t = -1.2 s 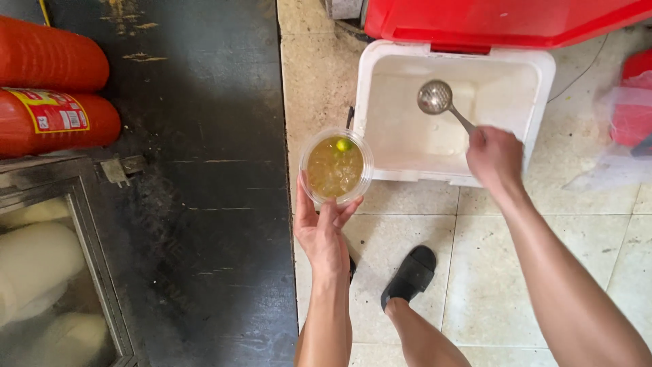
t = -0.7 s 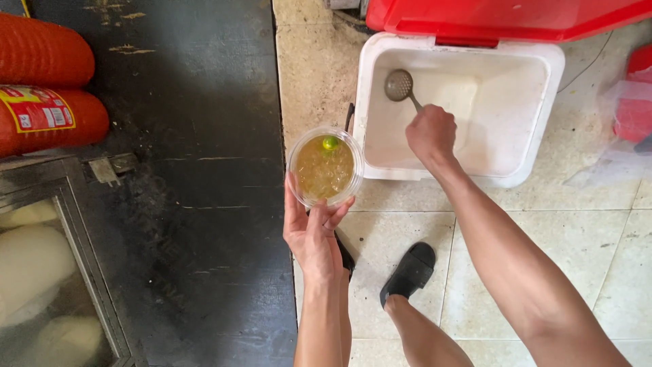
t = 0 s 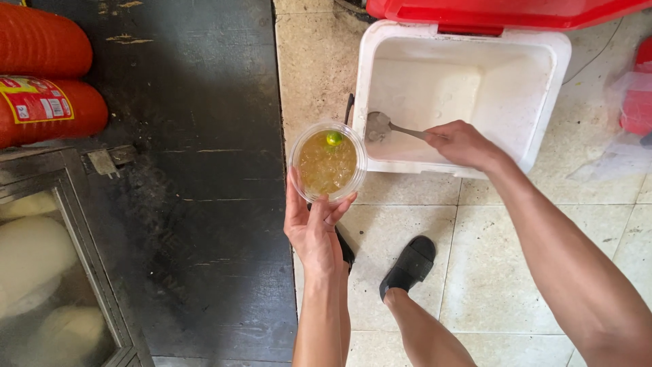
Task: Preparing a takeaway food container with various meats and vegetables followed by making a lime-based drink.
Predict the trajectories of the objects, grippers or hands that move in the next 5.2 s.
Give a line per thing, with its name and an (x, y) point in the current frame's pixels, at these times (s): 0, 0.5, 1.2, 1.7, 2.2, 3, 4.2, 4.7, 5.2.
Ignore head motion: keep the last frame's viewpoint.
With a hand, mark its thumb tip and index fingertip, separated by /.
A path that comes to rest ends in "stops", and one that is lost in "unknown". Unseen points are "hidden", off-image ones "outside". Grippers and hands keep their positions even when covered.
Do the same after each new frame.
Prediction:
clear plastic cup of lime drink: (328, 163) (330, 165) (317, 189) outside outside outside hidden hidden hidden
metal slotted ice spoon: (392, 128) (425, 128) (404, 132) (353, 146) hidden hidden hidden hidden hidden
red cooler lid: (499, 13) (499, 13) (499, 13) (373, 72) hidden hidden hidden hidden hidden
left hand: (324, 194)/(291, 165) (325, 199)/(294, 166) (306, 230)/(274, 191) outside outside outside outside outside outside
right hand: (426, 139)/(425, 138) (501, 176)/(496, 166) (434, 167)/(434, 144) (439, 88)/(444, 75) outside unknown

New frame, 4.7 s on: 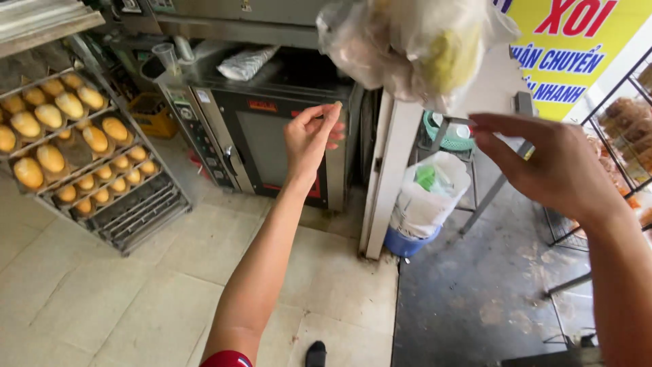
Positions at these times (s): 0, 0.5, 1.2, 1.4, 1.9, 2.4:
thin clear plastic takeaway bag: hidden (323, 23) (311, 14) (305, 12) (318, 12) (407, 0)
left hand: (339, 112)/(338, 107) (333, 34)/outside outside outside outside (358, 16)/(360, 17)
right hand: (479, 138)/(472, 120) (342, 14)/(348, 8) outside outside outside (439, 7)/outside

